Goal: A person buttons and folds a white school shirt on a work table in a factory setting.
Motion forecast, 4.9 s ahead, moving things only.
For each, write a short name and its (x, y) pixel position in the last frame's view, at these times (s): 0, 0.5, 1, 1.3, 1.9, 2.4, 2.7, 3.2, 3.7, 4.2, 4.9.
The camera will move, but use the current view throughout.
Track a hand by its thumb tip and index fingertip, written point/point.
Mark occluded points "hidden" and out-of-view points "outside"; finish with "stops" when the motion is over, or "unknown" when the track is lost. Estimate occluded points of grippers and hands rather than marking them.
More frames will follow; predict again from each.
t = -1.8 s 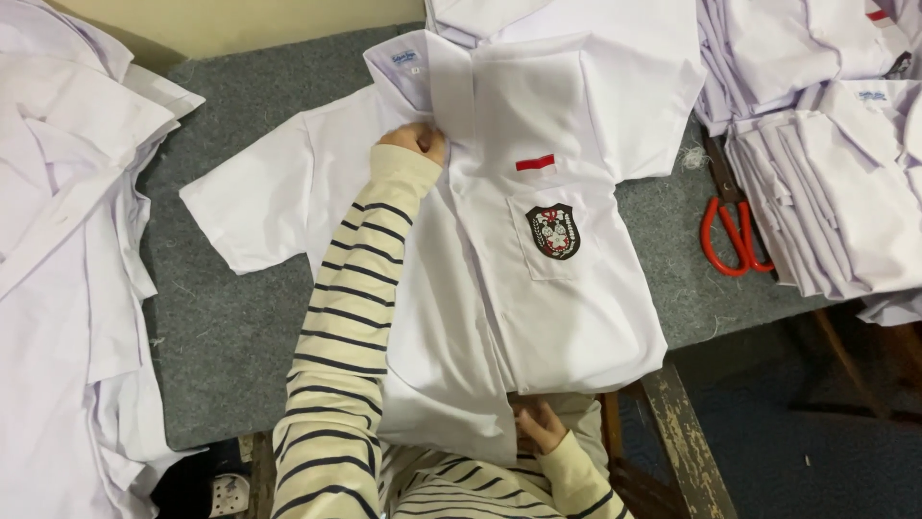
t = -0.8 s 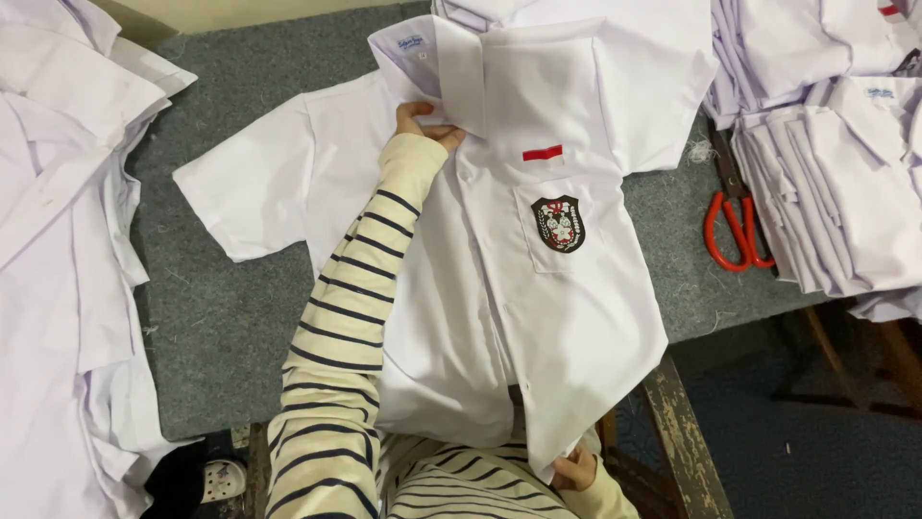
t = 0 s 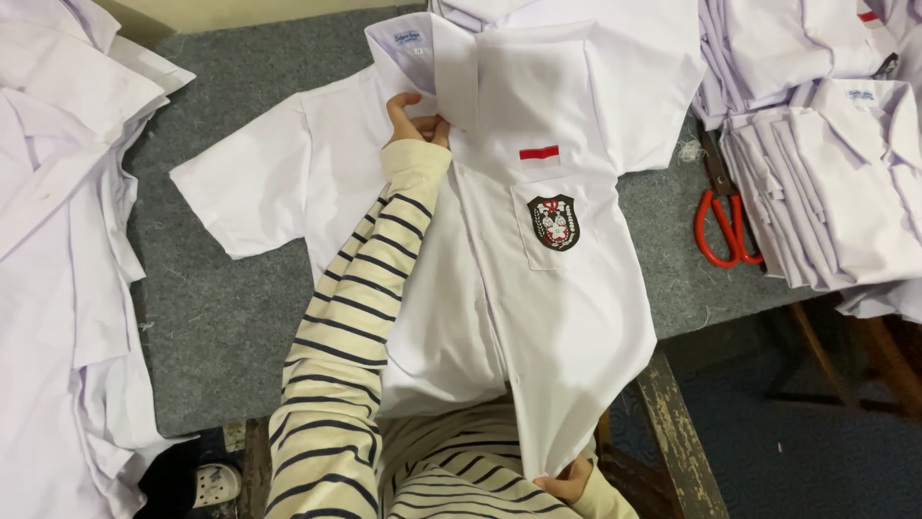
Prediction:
left hand: (443, 124)/(418, 102) (450, 129)/(421, 106) (445, 119)/(409, 110) (424, 111)/(418, 102) (429, 113)/(432, 113) (451, 147)/(451, 155) (454, 169)/(451, 150) (462, 209)/(450, 143) (465, 223)/(451, 141) (466, 224)/(452, 143) (462, 234)/(455, 224)
right hand: (538, 474)/(542, 431) (519, 458)/(534, 442) (520, 449)/(536, 427) (519, 448)/(539, 420) (516, 429)/(532, 398) (572, 333)/(574, 317) (530, 320)/(535, 282) (552, 338)/(582, 296) (575, 226)/(596, 205) (571, 218)/(602, 194) (465, 241)/(478, 231)

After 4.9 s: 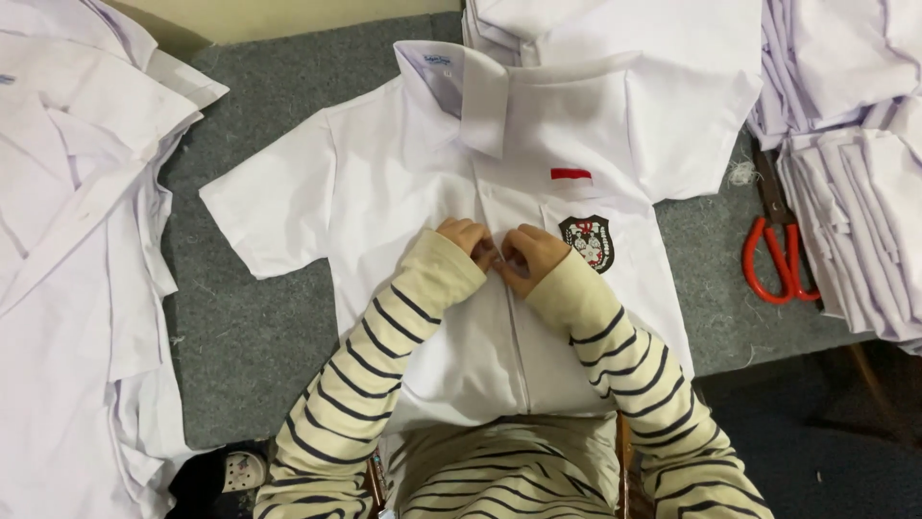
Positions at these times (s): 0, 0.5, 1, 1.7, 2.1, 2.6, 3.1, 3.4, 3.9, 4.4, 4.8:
right hand: (496, 268)/(510, 257) (512, 261)/(515, 252) (511, 258)/(523, 236) (506, 262)/(515, 229) (501, 260)/(512, 229) (502, 263)/(513, 231) (503, 265)/(511, 242) (503, 258)/(511, 240) (505, 249)/(508, 243) stops

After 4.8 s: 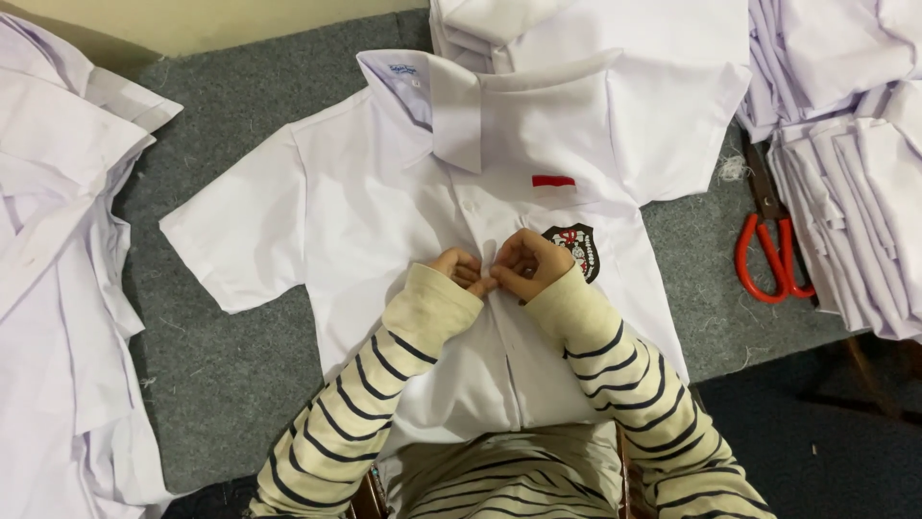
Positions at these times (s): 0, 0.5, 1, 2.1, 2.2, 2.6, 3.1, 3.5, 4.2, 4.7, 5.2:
white short-sleeved school shirt with badge: (488, 267) (489, 267) (487, 267) (488, 276) (488, 276) (488, 279) (488, 281) (490, 279) (491, 280) (496, 281) (491, 291)
left hand: (494, 280)/(475, 264) (491, 281)/(478, 277) (487, 279)/(481, 275) (453, 241)/(455, 231) (456, 245)/(459, 231) (455, 217)/(451, 189) (456, 161)/(451, 162) (457, 154)/(451, 162) (463, 156)/(452, 162) (460, 155)/(454, 164) (474, 281)/(471, 279)
right hand: (494, 271)/(501, 258) (493, 272)/(508, 263) (489, 281)/(501, 266) (515, 291)/(524, 283) (511, 346)/(527, 337) (531, 406)/(532, 399) (531, 414)/(526, 402) (526, 417)/(525, 416) (511, 419)/(525, 412) (527, 426)/(546, 436) (517, 418)/(531, 406)

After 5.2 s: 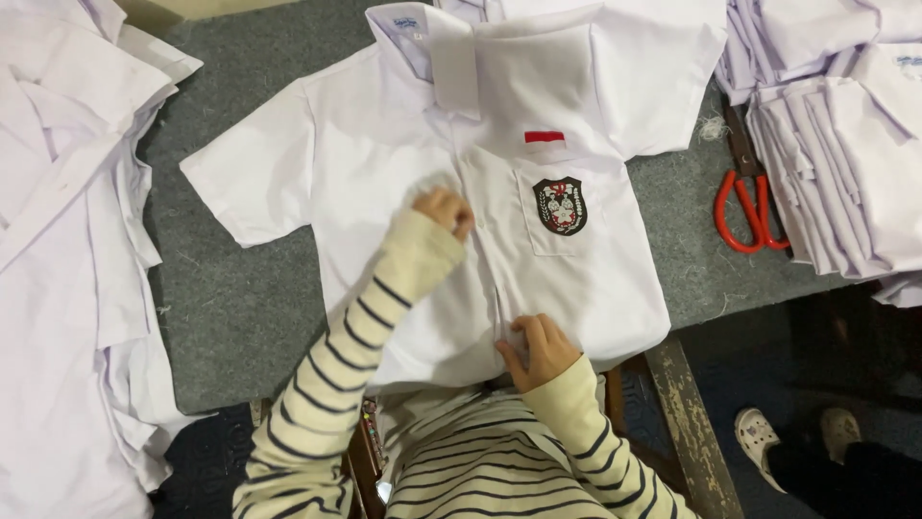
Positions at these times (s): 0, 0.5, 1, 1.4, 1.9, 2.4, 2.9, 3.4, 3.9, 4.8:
white short-sleeved school shirt with badge: (480, 221) (478, 232) (477, 234) (474, 228) (474, 240) stops
left hand: (466, 221)/(463, 220) (491, 334)/(490, 326) (380, 348)/(355, 326) (369, 393)/(351, 390) (348, 415)/(344, 425) (363, 422)/(328, 408) (340, 391)/(336, 393) (420, 387)/(415, 383) (482, 358)/(477, 357) (488, 332)/(486, 289)
right hand: (502, 342)/(516, 332) (523, 343)/(525, 335) (613, 332)/(628, 306) (655, 337)/(671, 332) (655, 359)/(671, 352) (645, 360)/(666, 357) (657, 346)/(671, 377) (652, 333)/(676, 328) (495, 334)/(506, 324) (506, 336)/(505, 326)

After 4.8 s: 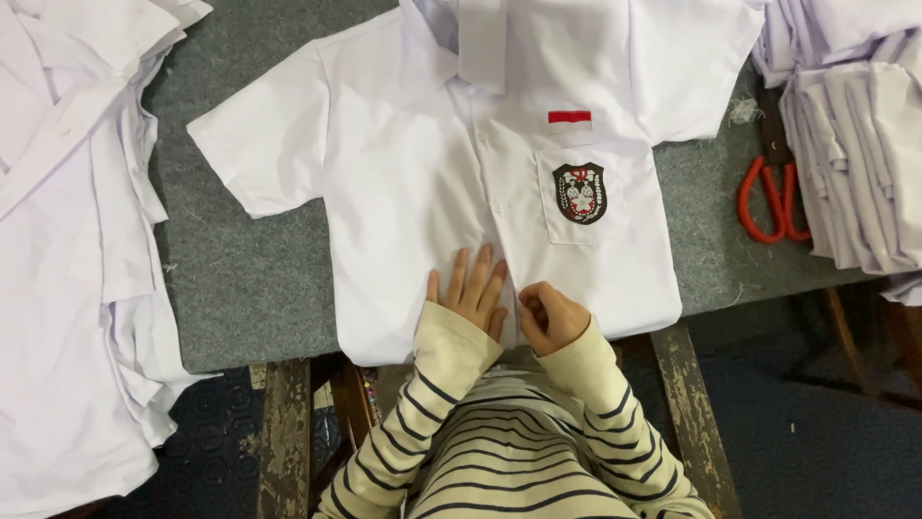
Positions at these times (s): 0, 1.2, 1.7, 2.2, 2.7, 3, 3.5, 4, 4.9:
white short-sleeved school shirt with badge: (498, 206) (494, 204) (505, 191) (511, 62) (516, 72) (515, 76) (514, 67) stops
left hand: (504, 305)/(505, 261) (332, 68)/(305, 56) outside outside (519, 162)/(515, 140) (527, 149)/(514, 140) (529, 129)/(518, 127) stops
right hand: (522, 310)/(522, 300) (655, 25)/outside outside unknown

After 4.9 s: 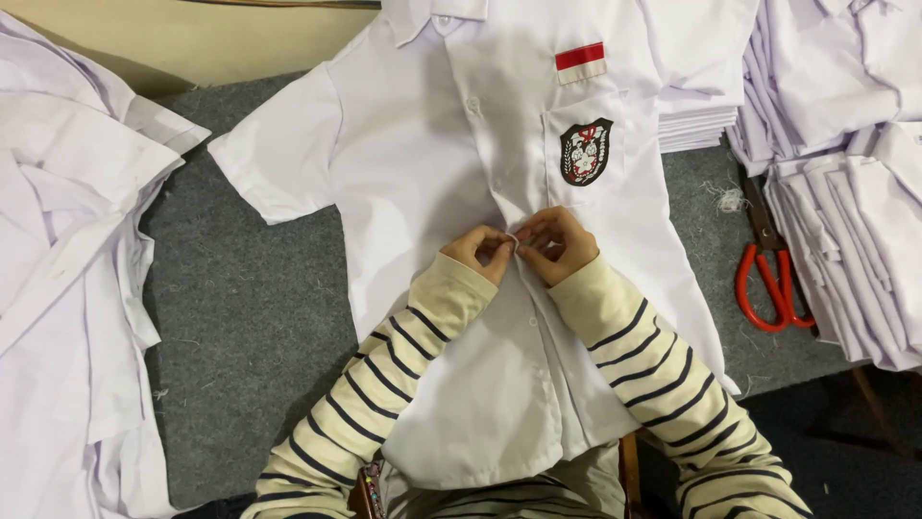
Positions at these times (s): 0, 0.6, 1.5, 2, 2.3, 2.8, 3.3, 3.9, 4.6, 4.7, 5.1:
white short-sleeved school shirt with badge: (497, 182) (497, 181) (495, 183) (495, 185) (497, 184) (497, 183) (495, 189) (498, 199) (497, 204) stops
left hand: (512, 245)/(509, 243) (508, 242)/(500, 242) (504, 244)/(497, 245) (504, 246)/(498, 247) (504, 248)/(499, 247) (514, 252)/(493, 231) (504, 263)/(502, 229) (490, 268)/(489, 228) (490, 272)/(491, 221) (488, 270)/(490, 222) (408, 407)/(397, 395)
right hand: (518, 250)/(530, 225) (515, 255)/(529, 235) (518, 256)/(528, 238) (516, 253)/(526, 239) (518, 245)/(525, 238) (520, 240)/(523, 235) (547, 308)/(559, 300) (566, 450)/(579, 460) (570, 452)/(590, 467) (578, 449)/(593, 454) (608, 444)/(613, 437)

